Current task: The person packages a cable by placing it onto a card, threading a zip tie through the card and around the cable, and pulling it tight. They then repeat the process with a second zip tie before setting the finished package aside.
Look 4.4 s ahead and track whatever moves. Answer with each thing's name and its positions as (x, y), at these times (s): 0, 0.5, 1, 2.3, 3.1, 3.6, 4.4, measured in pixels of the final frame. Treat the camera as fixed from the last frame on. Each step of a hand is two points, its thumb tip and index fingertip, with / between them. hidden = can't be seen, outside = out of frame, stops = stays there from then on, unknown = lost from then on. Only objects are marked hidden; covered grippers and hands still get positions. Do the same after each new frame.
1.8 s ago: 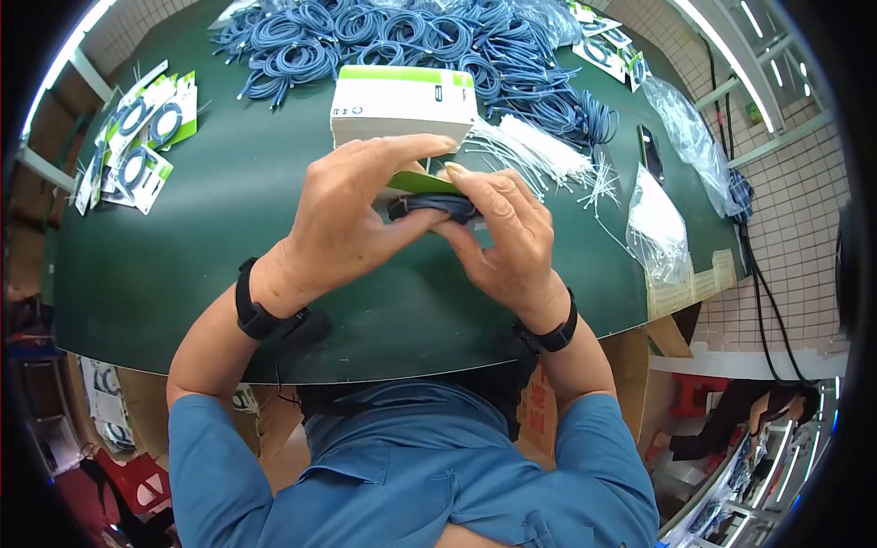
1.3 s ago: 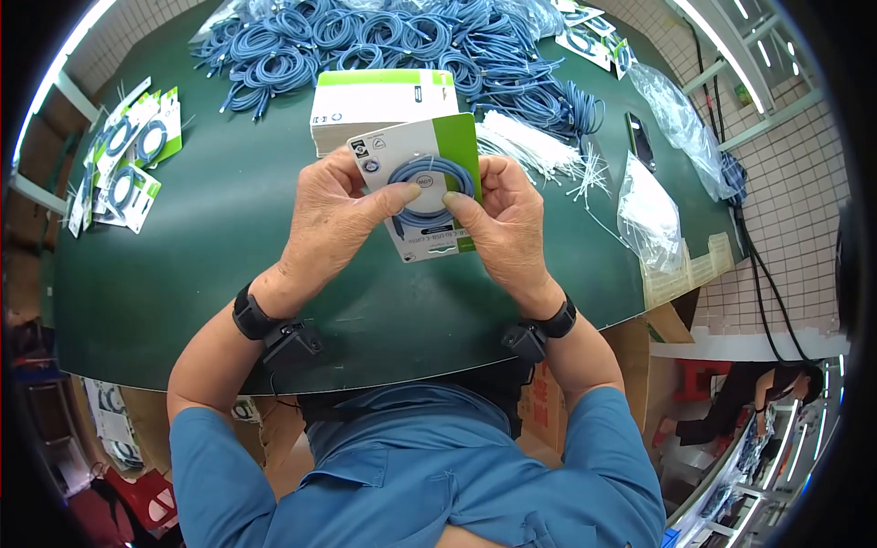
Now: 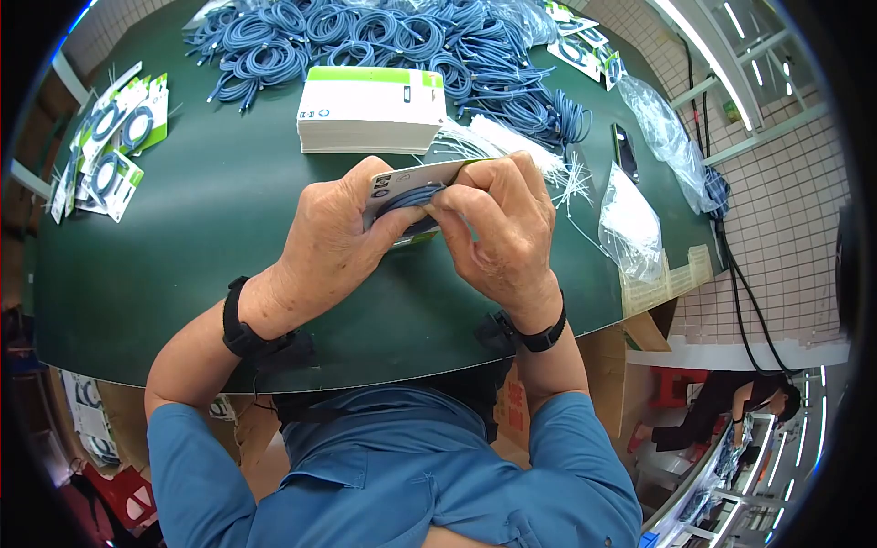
white and green packaging card: (414, 192) (413, 193) (413, 193) (407, 193) (432, 229) (419, 219) (398, 200)
white zip tie: hidden hidden hidden hidden (497, 181) (485, 206) (498, 237)
left hand: (414, 212)/(396, 189) (414, 212)/(397, 192) (414, 213)/(396, 190) (403, 205)/(405, 180) (416, 251)/(431, 221) (413, 244)/(406, 222) (402, 231)/(387, 218)
right hand: (440, 203)/(445, 195) (436, 202)/(443, 196) (431, 192)/(455, 198) (483, 173)/(489, 174) (499, 165)/(489, 149) (470, 196)/(474, 181) (455, 227)/(469, 217)

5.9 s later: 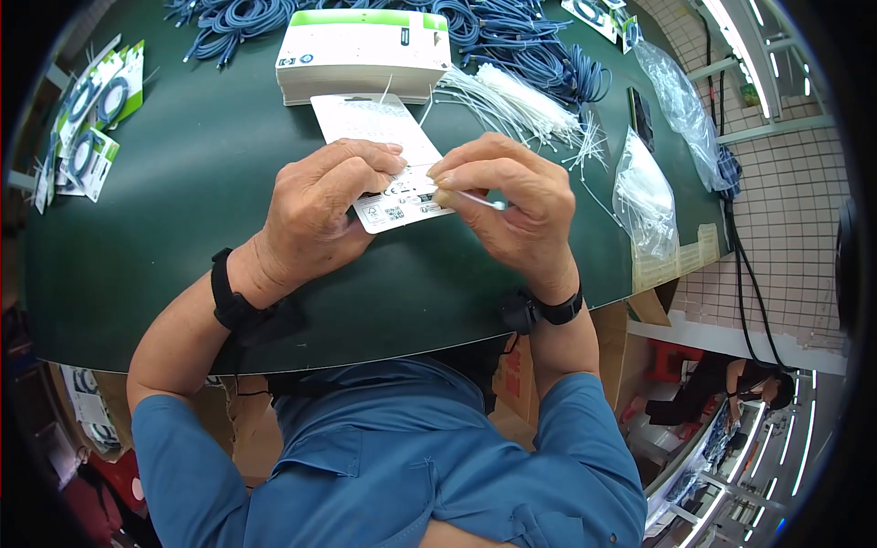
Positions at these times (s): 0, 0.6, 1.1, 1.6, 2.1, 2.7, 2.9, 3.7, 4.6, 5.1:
white and green packaging card: (386, 159) (433, 240) (382, 189) (386, 212) (404, 195) (397, 169) (393, 168) (393, 173) (399, 203) (398, 198)
coiled blue cable: hidden hidden (385, 190) (387, 204) (407, 190) (400, 163) (396, 165) (396, 172) (405, 201) (403, 197)
white zip tie: (473, 197) (487, 195) (403, 83) (408, 102) (410, 134) (413, 182) (401, 178) (396, 197) (434, 149) (414, 172)
left hand: (392, 197)/(377, 185) (418, 230)/(413, 236) (365, 122)/(369, 125) (374, 138)/(382, 131) (398, 168)/(406, 133) (372, 136)/(384, 104) (376, 139)/(382, 107) (377, 143)/(381, 108) (398, 170)/(396, 145) (393, 168)/(392, 139)
right hand: (437, 194)/(440, 178) (451, 231)/(448, 216) (479, 165)/(504, 143) (405, 198)/(382, 189) (417, 169)/(426, 164) (405, 199)/(419, 197) (397, 217)/(409, 213) (387, 230)/(402, 230) (432, 151)/(438, 135) (424, 189)/(413, 183)

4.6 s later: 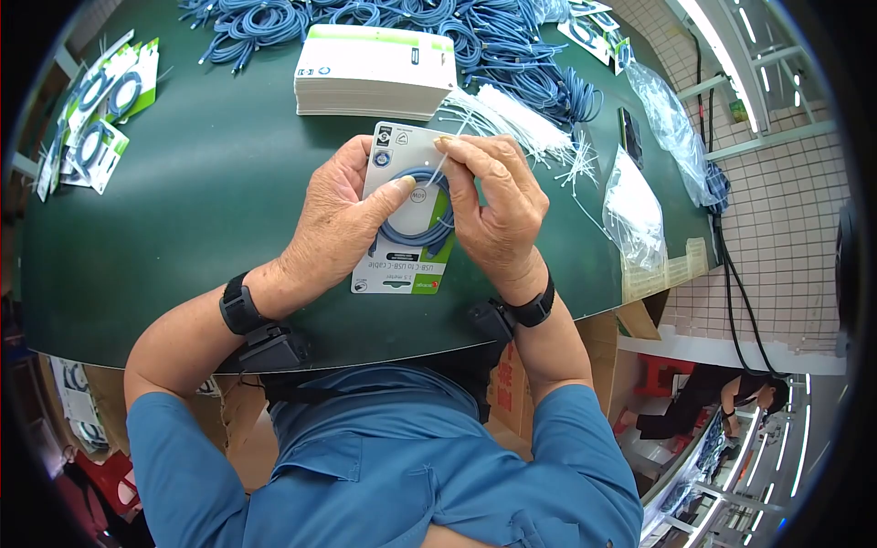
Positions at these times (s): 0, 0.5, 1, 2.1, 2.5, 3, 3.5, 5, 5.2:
white and green packaging card: (408, 208) (408, 203) (407, 201) (409, 205) (415, 210) (414, 212) (431, 219) (396, 215) (391, 199)
coiled blue cable: (414, 207) (413, 203) (411, 201) (413, 206) (414, 215) (413, 217) (433, 228) (413, 212) (402, 192)
white zip tie: (444, 159) (426, 178) (427, 186) (427, 187) (427, 196) (431, 196) (443, 209) (413, 170) (400, 151)
left hand: (409, 178)/(407, 155) (406, 175)/(405, 150) (407, 174)/(403, 148) (411, 185)/(408, 155) (414, 189)/(410, 160) (415, 193)/(409, 163) (422, 204)/(420, 170) (409, 162)/(397, 136) (389, 143)/(378, 118)
right hand: (441, 161)/(449, 146) (433, 195)/(426, 187) (435, 189)/(435, 180) (435, 178)/(437, 170) (431, 189)/(434, 182) (432, 184)/(431, 176) (478, 152)/(471, 146) (506, 135)/(491, 133) (425, 173)/(414, 161)

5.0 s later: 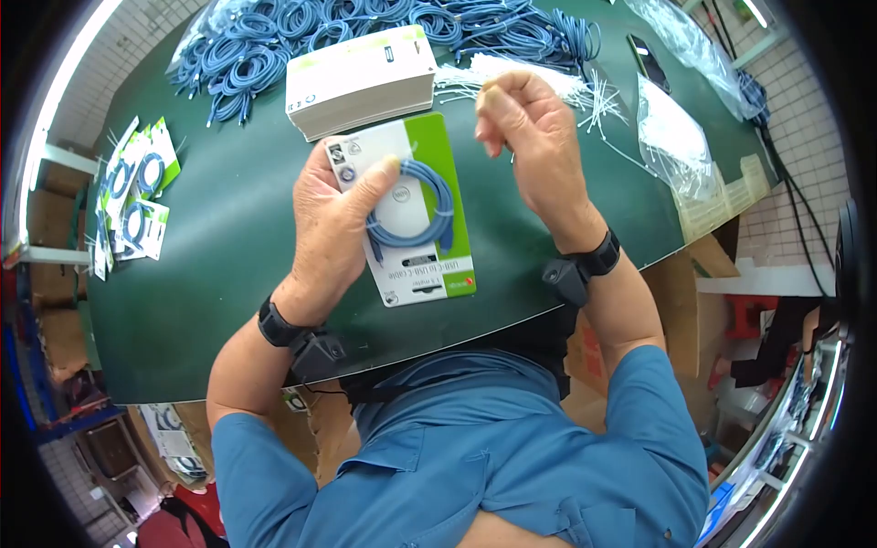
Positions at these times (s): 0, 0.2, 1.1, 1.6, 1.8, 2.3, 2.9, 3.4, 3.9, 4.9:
white and green packaging card: (407, 210) (401, 195) (424, 164) (420, 168) (398, 193) (247, 258) (133, 218) stops
coiled blue cable: (408, 204) (402, 187) (426, 156) (420, 165) (395, 180) (240, 239) (129, 220) stops
white zip tie: (404, 164) (388, 150) (408, 120) (412, 126) (378, 150) hidden hidden hidden hidden hidden
left hand: (395, 158)/(380, 138) (372, 147)/(359, 128) (414, 183)/(409, 149) (424, 219)/(425, 175) (400, 246)/(396, 211) (224, 290)/(228, 268) (184, 286)/(191, 270) (407, 426)/(413, 421) (378, 418)/(377, 413) (400, 395)/(401, 363)
right hand: (481, 100)/(470, 103) (415, 164)/(408, 155) (442, 133)/(426, 130) (450, 142)/(431, 134) (436, 158)/(412, 150) (403, 198)/(391, 199) (402, 204)/(398, 204) (411, 271)/(408, 275) (476, 376)/(468, 374) (495, 360)/(475, 349)

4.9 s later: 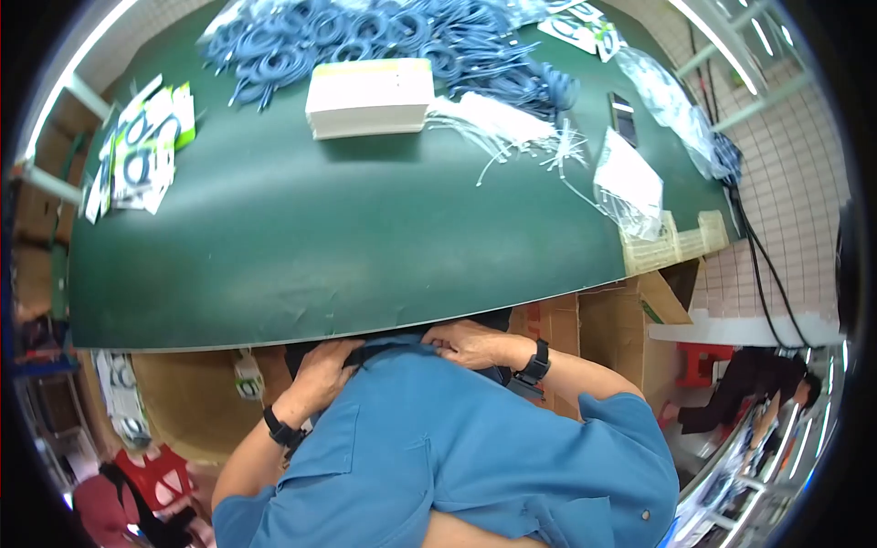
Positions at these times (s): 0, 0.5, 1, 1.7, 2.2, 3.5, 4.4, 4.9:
left hand: (352, 372)/(357, 343) (338, 379)/(331, 350) (326, 379)/(320, 368) (341, 372)/(341, 364) (311, 267)/(321, 246) unknown
right hand: (441, 352)/(424, 341) (430, 344)/(418, 338) (398, 336)/(393, 327) (450, 335)/(441, 332) (512, 361)/(496, 352) unknown

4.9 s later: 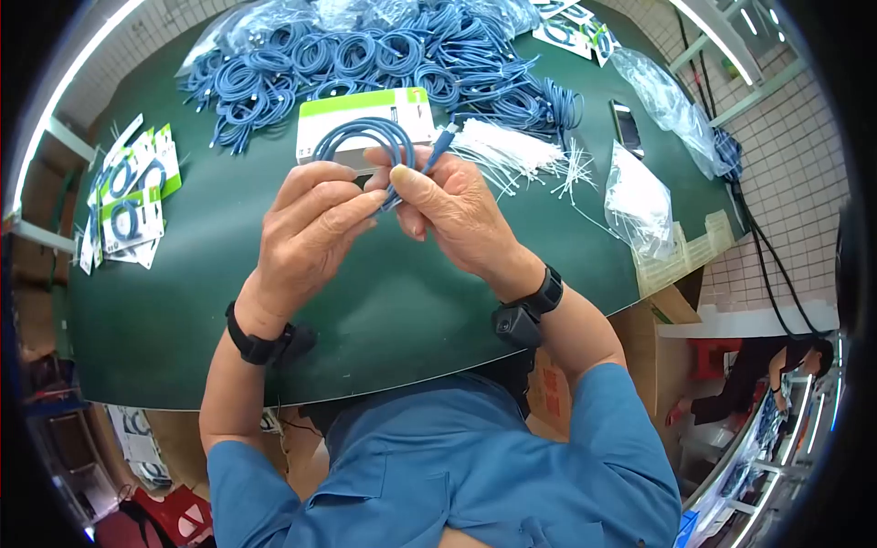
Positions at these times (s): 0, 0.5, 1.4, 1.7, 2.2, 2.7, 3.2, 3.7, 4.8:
coiled blue cable: (367, 160) (367, 187) (397, 164) (347, 145) (389, 152) (388, 174) (386, 184) (375, 206) (381, 262)
left hand: (375, 221)/(383, 196) (376, 234)/(383, 214) (399, 167)/(421, 195) (271, 126)/(315, 188) (331, 134)/(390, 178) (331, 140)/(383, 160) (332, 128)/(388, 147) (364, 152)/(384, 172) (380, 246)/(391, 233)
right hand: (396, 174)/(371, 158) (394, 201)/(375, 178) (388, 225)/(387, 199) (397, 224)/(388, 210) (445, 164)/(395, 160) (439, 156)/(393, 159) (427, 159)/(393, 187) (406, 182)/(386, 221) (378, 254)/(400, 282)

